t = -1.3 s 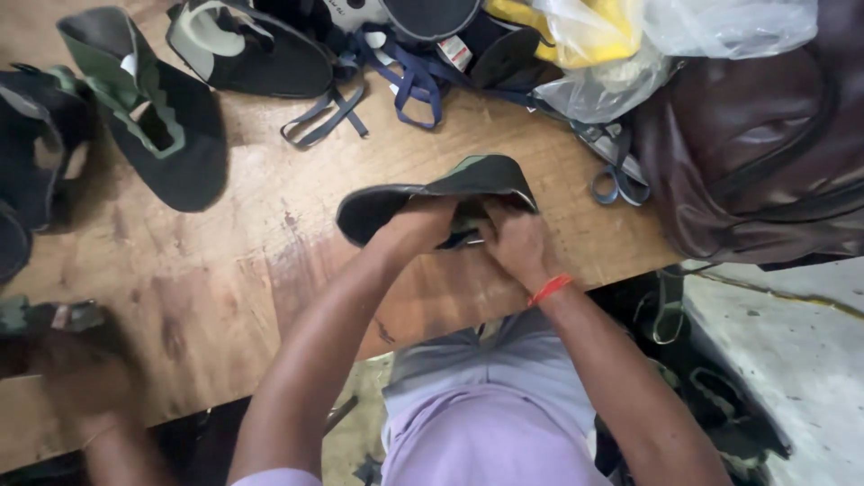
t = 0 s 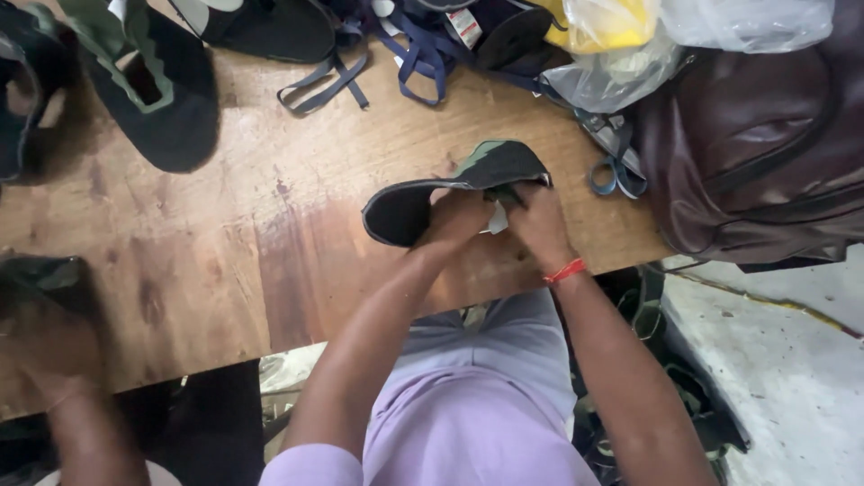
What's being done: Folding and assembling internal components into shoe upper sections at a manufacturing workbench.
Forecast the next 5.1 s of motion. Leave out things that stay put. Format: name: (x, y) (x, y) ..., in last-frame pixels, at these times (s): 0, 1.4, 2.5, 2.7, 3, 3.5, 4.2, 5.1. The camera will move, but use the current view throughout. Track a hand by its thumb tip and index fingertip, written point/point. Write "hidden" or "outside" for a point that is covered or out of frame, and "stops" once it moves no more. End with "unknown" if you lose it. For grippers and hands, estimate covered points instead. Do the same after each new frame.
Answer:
black and green shoe upper: (459, 186) (454, 201) (459, 198) (482, 210) (475, 220) (470, 205) (541, 181) (527, 200)
left hand: (488, 205)/(486, 168) (461, 209)/(468, 175) (451, 232)/(469, 201) (475, 253)/(475, 242) (493, 261)/(489, 247) (515, 260)/(524, 227) (486, 204)/(477, 207) (467, 212)/(467, 208)
right hand: (504, 195)/(503, 184) (500, 246)/(498, 232) (480, 250)/(483, 205) (505, 236)/(509, 228) (491, 231)/(486, 217) (521, 187)/(511, 160) (529, 205)/(507, 187) (503, 202)/(489, 174)

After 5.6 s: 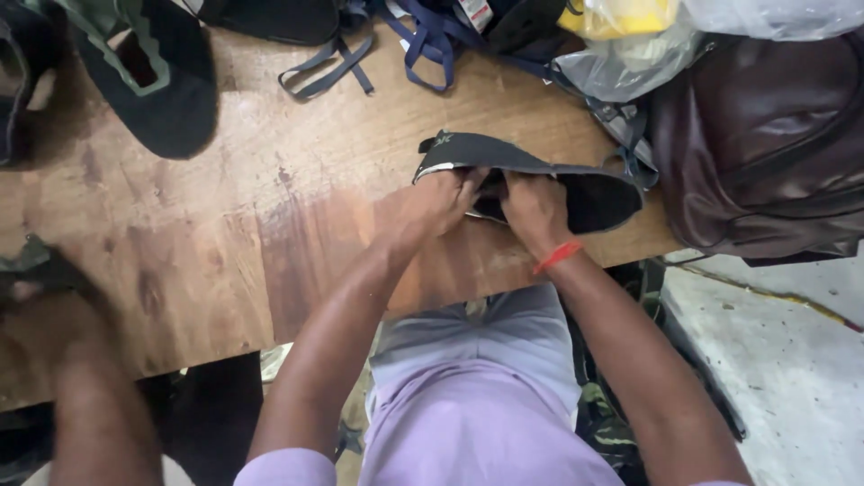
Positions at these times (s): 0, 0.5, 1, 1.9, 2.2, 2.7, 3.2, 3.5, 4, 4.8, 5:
black and green shoe upper: (529, 174) (523, 161) (529, 162) (532, 181) (535, 176) (546, 162) (537, 161) (535, 150) (542, 158) (534, 172) (529, 175)
left hand: (482, 174)/(473, 173) (463, 177)/(465, 164) (483, 172)/(474, 171) (469, 195)/(468, 180) (474, 189)/(482, 171) (486, 178)/(490, 154) (477, 192)/(474, 179) (481, 182)/(483, 177) (483, 196)/(482, 187) (472, 222)/(486, 180) (481, 239)/(480, 200)
right hand: (502, 182)/(501, 162) (499, 181)/(498, 155) (495, 173)/(495, 145) (526, 201)/(504, 168) (521, 186)/(505, 158) (510, 173)/(517, 151) (513, 168)/(508, 144) (519, 154)/(511, 139) (510, 157)/(513, 141) (529, 200)/(505, 183) (527, 216)/(505, 192)

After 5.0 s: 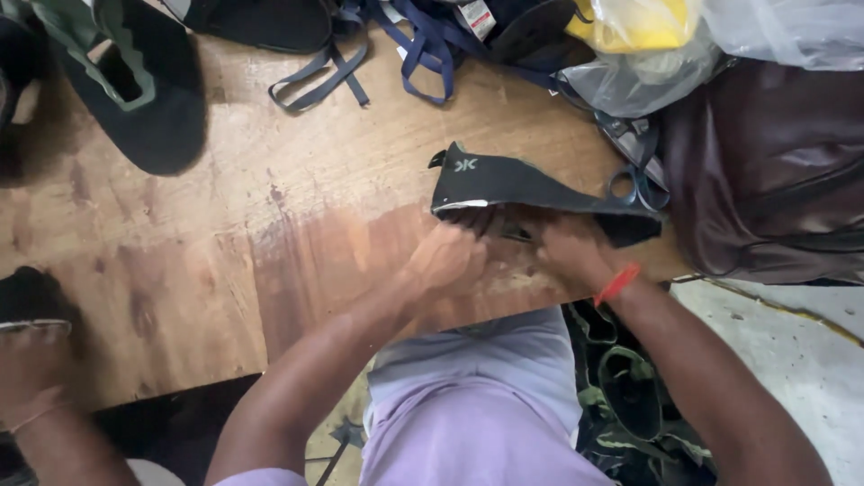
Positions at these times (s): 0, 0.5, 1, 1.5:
black and green shoe upper: (540, 194) (555, 180) (541, 196) (559, 201)
left hand: (488, 259)/(488, 219) (512, 274)/(512, 213) (513, 296)/(508, 252) (508, 236)/(534, 179)
right hand: (536, 236)/(513, 210) (533, 204)/(514, 188) (481, 212)/(473, 211) (477, 248)/(463, 221)

